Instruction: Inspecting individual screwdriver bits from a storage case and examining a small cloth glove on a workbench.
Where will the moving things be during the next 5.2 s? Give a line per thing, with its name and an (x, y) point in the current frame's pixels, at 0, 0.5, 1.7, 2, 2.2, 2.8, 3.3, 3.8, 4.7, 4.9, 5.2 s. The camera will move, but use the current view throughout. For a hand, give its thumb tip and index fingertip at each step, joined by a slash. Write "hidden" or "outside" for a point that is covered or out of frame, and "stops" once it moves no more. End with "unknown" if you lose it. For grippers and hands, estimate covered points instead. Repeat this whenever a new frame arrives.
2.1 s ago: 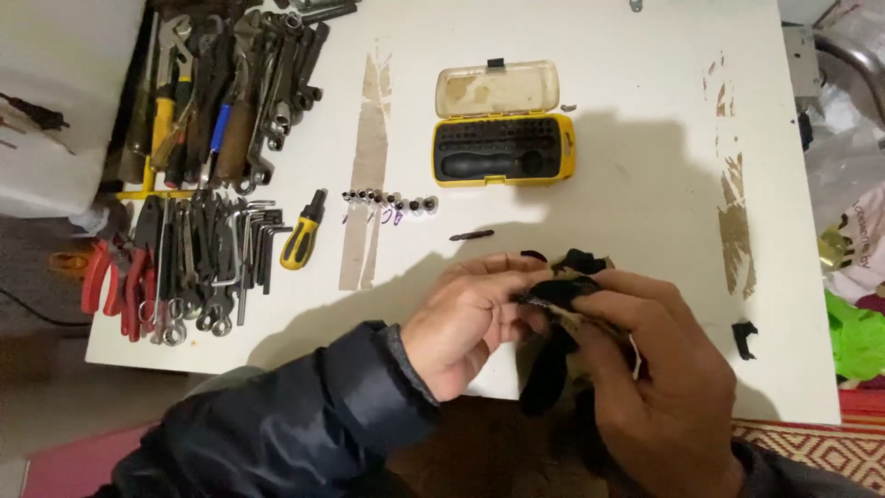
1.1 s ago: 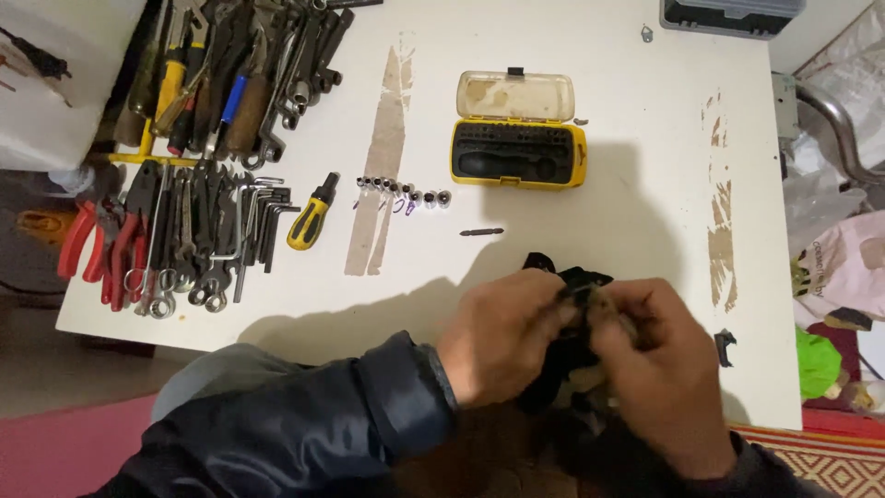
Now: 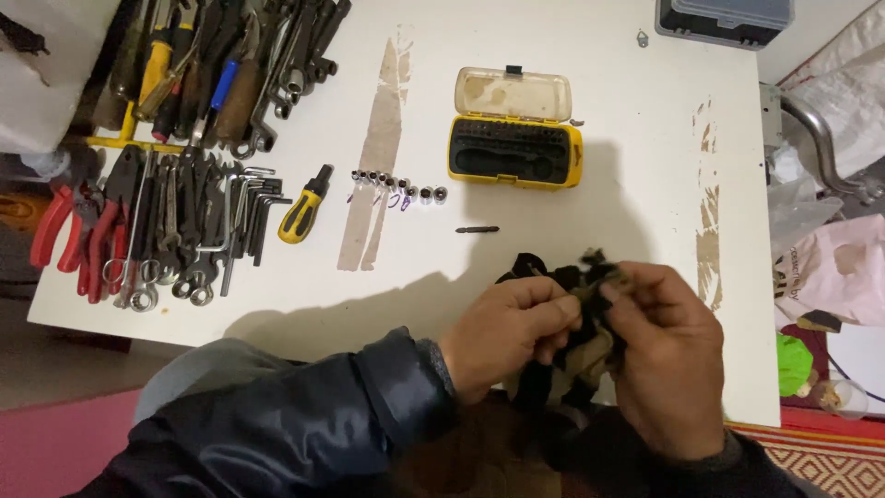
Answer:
small dark screwdriver bit: hidden hidden hidden hidden hidden hidden hidden hidden (548, 272) (575, 285) (562, 277)
left hand: (576, 305)/(569, 329) (582, 305)/(574, 334) (572, 310)/(567, 336) (569, 308)/(565, 326) (574, 309)/(568, 341) (572, 314)/(566, 319) (569, 307)/(562, 328) (565, 305)/(571, 306) (561, 289)/(570, 273) (567, 297)/(565, 292) (573, 304)/(564, 301)
right hand: (608, 290)/(616, 274) (629, 284)/(640, 269) (603, 296)/(603, 297) (593, 307)/(589, 296) (601, 296)/(601, 290) (594, 300)/(593, 291) (594, 304)/(592, 306) (598, 300)/(596, 298) (595, 305)/(589, 281) (624, 286)/(625, 276) (600, 311)/(592, 318)

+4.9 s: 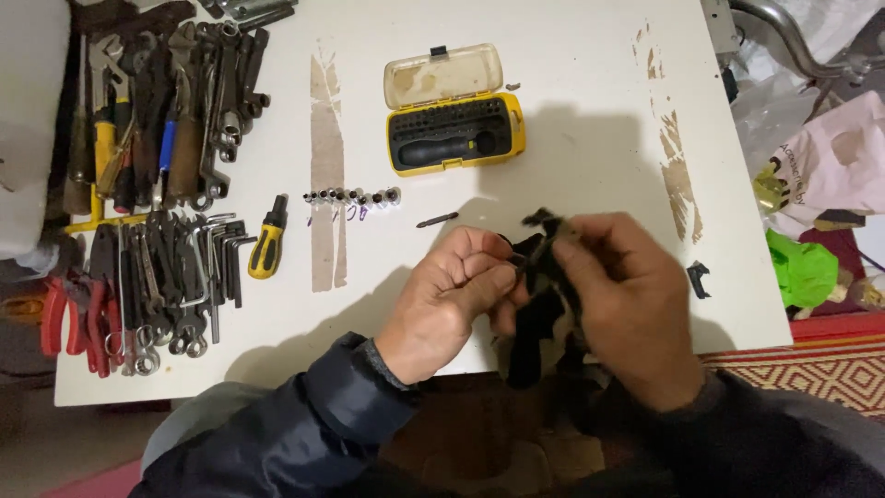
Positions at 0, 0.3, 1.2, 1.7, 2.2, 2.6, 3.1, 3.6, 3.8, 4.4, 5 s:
black and beige cloth: (542, 307) (530, 314) (528, 313) (527, 315) (532, 316) (531, 317) (534, 314) (543, 309) (562, 296) (574, 289) (564, 286)
small dark screwdriver bit: (513, 257) (496, 253) (501, 260) (506, 261) (511, 262) (513, 265) (502, 251) (492, 237) (488, 231) (474, 210) (471, 209)
left hand: (507, 271)/(505, 267) (512, 277)/(504, 277) (514, 284)/(494, 281) (518, 280)/(500, 272) (512, 276)/(512, 269) (517, 278)/(515, 304) (510, 279)/(516, 287) (519, 277)/(521, 289) (479, 249)/(475, 246) (469, 234)/(476, 195) (469, 225)/(476, 200)
right hand: (562, 247)/(563, 236) (536, 279)/(531, 287) (534, 280)/(525, 296) (536, 271)/(521, 260) (540, 281)/(532, 286) (549, 280)/(543, 277) (547, 274)/(541, 284) (575, 267)/(564, 272) (609, 240)/(609, 238) (618, 233)/(614, 238) (615, 232)/(612, 232)

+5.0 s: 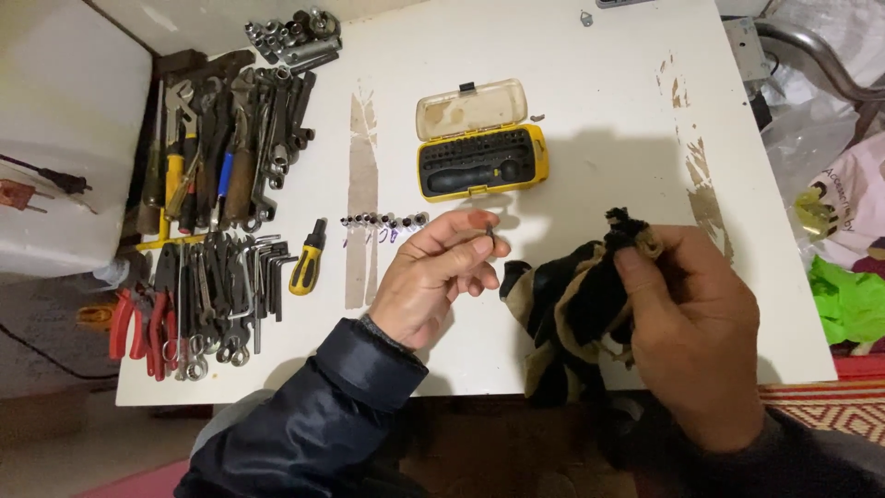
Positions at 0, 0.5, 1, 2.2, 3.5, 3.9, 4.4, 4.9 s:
black and beige cloth: (578, 307) (572, 314) (568, 314) (570, 307) (539, 336) (532, 345) (542, 331) (517, 350)
left hand: (488, 248)/(495, 224) (437, 184)/(428, 184) (435, 153)/(440, 149) (440, 142)/(447, 140) (515, 280)/(526, 270) (520, 301)/(525, 315) (518, 301)/(522, 315) (519, 310)/(511, 331)
right hand: (627, 255)/(624, 256) (620, 274)/(615, 264) (622, 278)/(615, 266) (620, 277)/(609, 268) (550, 297)/(535, 276) (545, 305)/(538, 297) (560, 278)/(561, 284) (538, 305)/(530, 300)

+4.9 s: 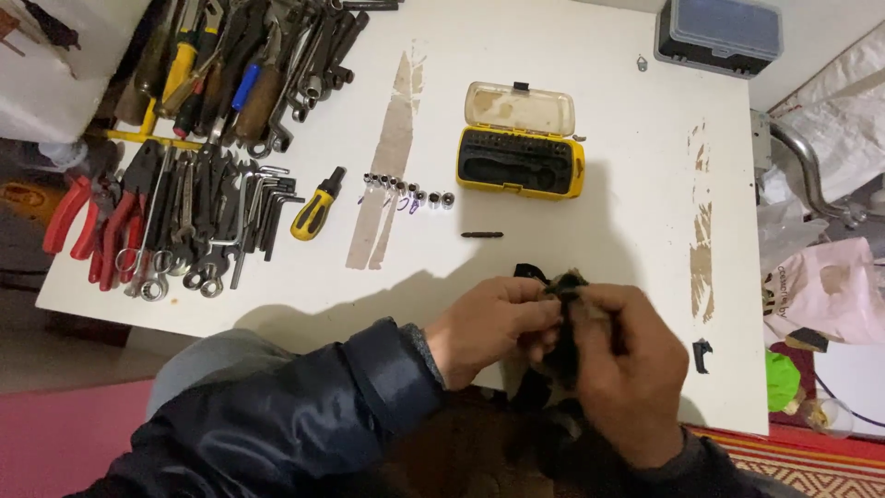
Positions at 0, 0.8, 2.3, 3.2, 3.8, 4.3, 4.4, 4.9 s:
black and beige cloth: (556, 346) (588, 335) (568, 339) (593, 335) (597, 334) (585, 341) (595, 337) (600, 337)
left hand: (559, 310)/(548, 327) (557, 304)/(552, 323) (558, 320)/(554, 336) (570, 310)/(569, 334) (571, 304)/(566, 331) (578, 304)/(567, 327) stops
right hand: (590, 308)/(580, 302) (628, 285)/(634, 303) (590, 311)/(587, 298) (627, 294)/(638, 304) (628, 292)/(630, 286) (607, 311)/(617, 316) (618, 300)/(625, 302) (622, 300)/(629, 296)

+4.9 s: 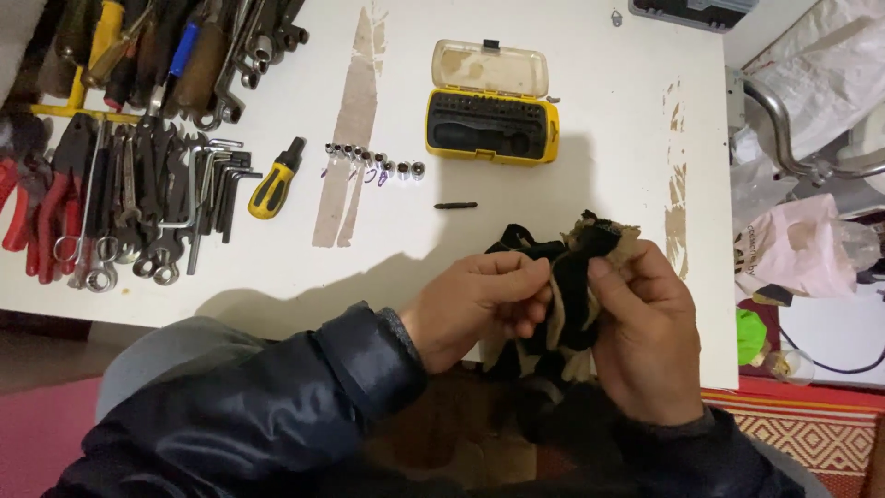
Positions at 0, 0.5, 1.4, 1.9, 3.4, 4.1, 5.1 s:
black and beige cloth: (571, 303) (558, 310) (551, 321) (566, 309) (557, 309) (548, 312) (563, 300)
left hand: (549, 264)/(537, 298) (542, 261)/(539, 296) (549, 293)/(530, 313) (540, 273)/(536, 273) (540, 271)/(547, 292) (529, 277)/(551, 271) (528, 279)/(557, 247)
right hand: (593, 263)/(600, 259) (570, 276)/(570, 279) (562, 283)/(540, 275) (602, 274)/(580, 243) (583, 274)/(603, 282) (573, 276)/(569, 258) (600, 267)/(607, 249)

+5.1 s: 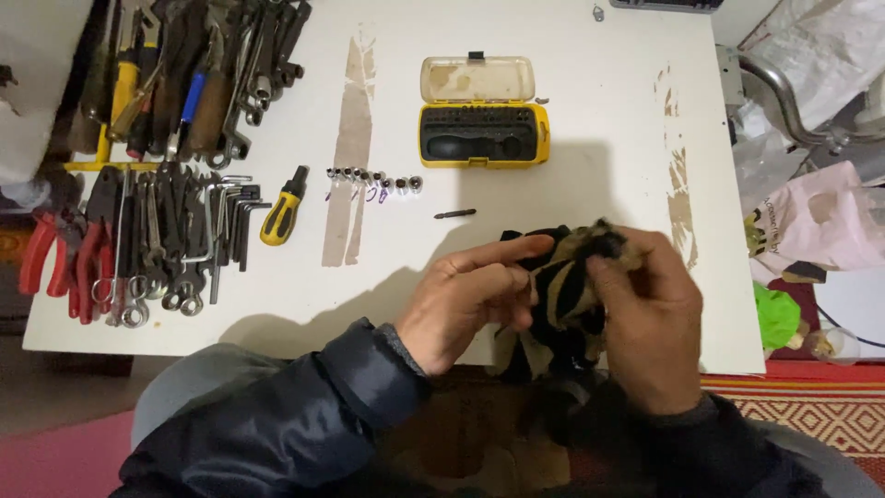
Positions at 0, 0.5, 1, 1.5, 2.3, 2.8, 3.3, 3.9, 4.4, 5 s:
black and beige cloth: (561, 297) (567, 293) (564, 297) (559, 309) (535, 307) (561, 301) (557, 298) (548, 307) (544, 308) (536, 306)
small dark screwdriver bit: hidden hidden hidden hidden (520, 263) (521, 254) (523, 245) hidden hidden hidden
left hand: (521, 279)/(550, 246) (542, 323)/(570, 281) (553, 325)/(576, 277) (533, 272)/(547, 257) (528, 272)/(524, 298) (524, 264)/(526, 259) (518, 242)/(524, 277) (540, 284)/(535, 281) (532, 277)/(527, 299) (467, 192)/(479, 189)
right hand: (594, 262)/(600, 243) (592, 245)/(601, 257) (590, 244)/(587, 244) (583, 272)/(578, 264) (556, 282)/(573, 311) (605, 247)/(597, 280) (588, 256)/(576, 258) (558, 278)/(543, 289) (570, 284)/(567, 304) (577, 253)/(571, 264)

